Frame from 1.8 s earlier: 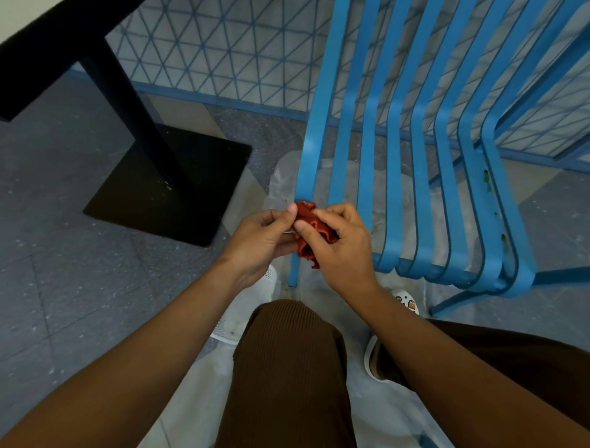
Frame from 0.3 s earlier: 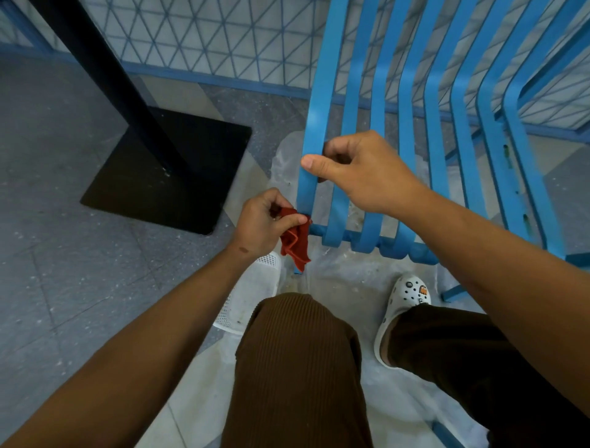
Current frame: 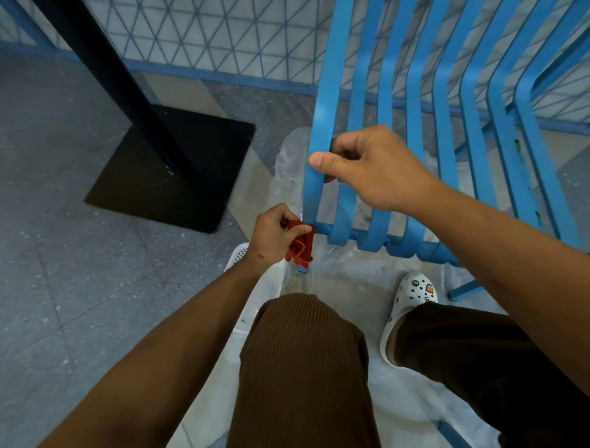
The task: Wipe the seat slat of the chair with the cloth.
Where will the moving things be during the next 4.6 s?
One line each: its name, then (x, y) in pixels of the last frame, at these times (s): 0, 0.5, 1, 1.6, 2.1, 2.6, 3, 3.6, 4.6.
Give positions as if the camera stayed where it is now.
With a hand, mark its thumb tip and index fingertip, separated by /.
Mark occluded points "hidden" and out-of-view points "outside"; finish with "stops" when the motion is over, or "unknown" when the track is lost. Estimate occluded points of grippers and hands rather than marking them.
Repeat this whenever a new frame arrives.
red cloth: (299, 244) (301, 237) (300, 250) (302, 243) (300, 246) (303, 242) (301, 253) (302, 235) (308, 213)
left hand: (308, 228)/(297, 224) (310, 218)/(295, 213) (309, 234)/(296, 232) (308, 228)/(297, 225) (307, 233)/(296, 230) (307, 228)/(297, 222) (308, 240)/(296, 237) (308, 221)/(294, 217) (315, 173)/(297, 171)
right hand: (310, 153)/(327, 174) (309, 154)/(324, 175) (310, 156)/(324, 174) (310, 157)/(320, 174) (311, 160)/(328, 178) (309, 164)/(325, 180) (310, 164)/(317, 175) (312, 165)/(330, 179) (351, 185)/(346, 177)

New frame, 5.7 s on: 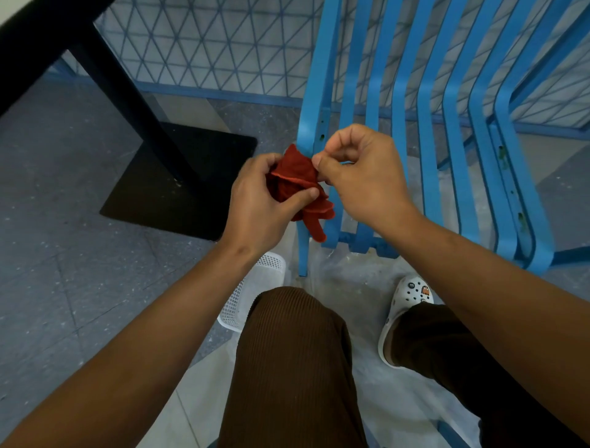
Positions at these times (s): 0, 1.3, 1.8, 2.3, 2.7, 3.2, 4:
red cloth: (300, 188) (299, 223) (308, 263) (337, 274) (337, 268) (337, 273) (334, 268)
left hand: (316, 190)/(292, 160) (300, 221)/(299, 209) (314, 256)/(313, 252) (325, 262)/(337, 255) (332, 251)/(336, 250) (333, 263)/(337, 260) (330, 256)/(335, 253)
right hand: (316, 154)/(325, 151) (314, 176)/(315, 164) (334, 261)/(330, 262) (339, 262)/(342, 259) (337, 249)/(336, 253) (344, 256)/(337, 263) (340, 250)/(335, 253)

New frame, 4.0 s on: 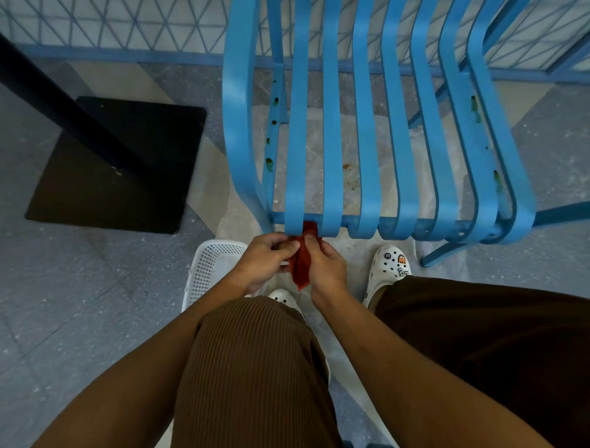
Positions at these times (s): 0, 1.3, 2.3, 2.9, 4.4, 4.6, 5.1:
red cloth: (302, 257) (296, 254) (299, 262) (298, 279) outside outside (544, 199)
left hand: (297, 244)/(302, 240) (296, 240)/(301, 237) (281, 228)/(292, 230) (287, 237)/(299, 251) outside (586, 170)/(577, 150) (540, 174)/(526, 132)
right hand: (307, 236)/(303, 239) (305, 223)/(296, 235) (312, 236)/(304, 240) (306, 245)/(302, 254) unknown

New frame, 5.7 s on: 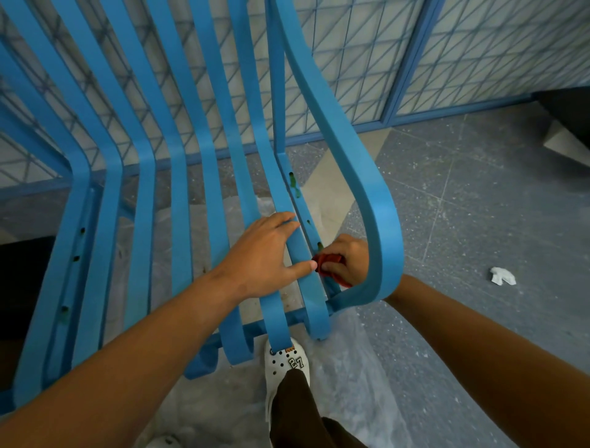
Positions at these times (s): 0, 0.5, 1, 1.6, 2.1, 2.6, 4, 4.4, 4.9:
red cloth: (330, 266) (334, 275) (315, 233) (310, 225) (298, 196) (301, 203) (284, 165) (290, 182) (289, 155)
left hand: (317, 261)/(298, 215) (316, 262)/(298, 216) (312, 257)/(298, 208) (293, 219)/(276, 174) (288, 207)/(272, 164) (289, 207)/(274, 164) (283, 192)/(272, 158) stops
right hand: (326, 272)/(321, 264) (331, 277)/(325, 272) (314, 228)/(309, 229) (308, 222)/(304, 217) (297, 194)/(294, 194) (301, 200)/(298, 200) (286, 168)/(282, 170) (292, 185)/(282, 178) (292, 155)/(286, 149)

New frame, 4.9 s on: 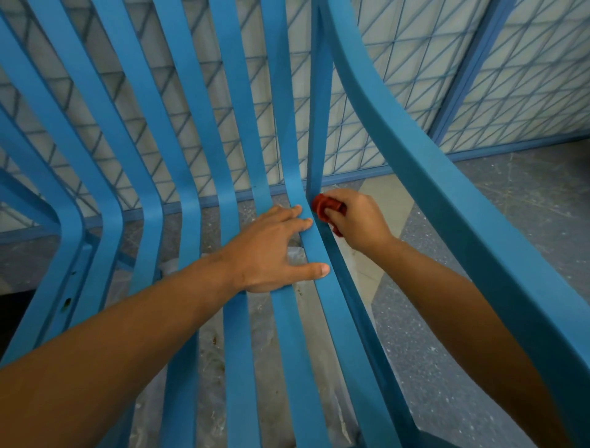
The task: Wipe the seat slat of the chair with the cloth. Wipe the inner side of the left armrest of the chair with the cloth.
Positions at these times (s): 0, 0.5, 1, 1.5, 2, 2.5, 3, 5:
red cloth: (328, 210) (328, 234) (347, 278) (335, 247) (329, 238) (392, 369) hidden outside
left hand: (328, 269)/(311, 217) (328, 271)/(312, 216) (328, 271)/(310, 217) (328, 271)/(311, 217) (328, 271)/(311, 216) (308, 304)/(306, 265) outside/(169, 343) outside
right hand: (332, 210)/(325, 203) (331, 237)/(315, 236) (352, 282)/(332, 277) (330, 252)/(324, 243) (325, 244)/(317, 236) (389, 373)/(376, 372) unknown

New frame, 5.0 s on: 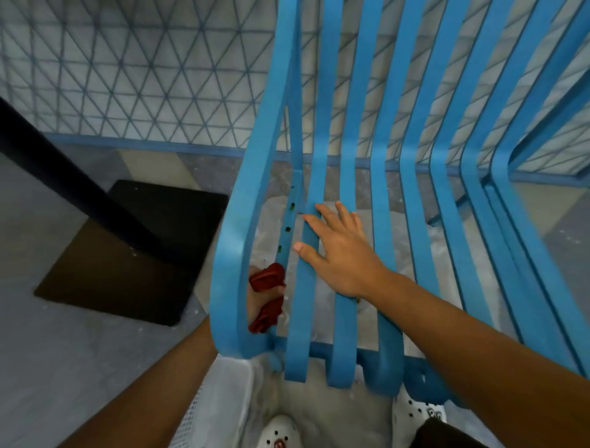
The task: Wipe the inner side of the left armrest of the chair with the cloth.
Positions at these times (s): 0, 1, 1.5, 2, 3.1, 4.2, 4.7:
red cloth: (267, 297) (271, 272) (284, 218) (276, 248) (282, 228) (283, 252) (285, 235)
left hand: (279, 291)/(271, 286) (287, 261)/(271, 261) (298, 204)/(282, 206) (293, 235)/(276, 235) (297, 216)/(284, 219) (294, 249)/(294, 242) (302, 229)/(297, 232)
right hand: (297, 242)/(307, 212) (314, 240)/(315, 209) (314, 238)/(315, 208) (311, 239)/(314, 207) (313, 233)/(315, 204) stops

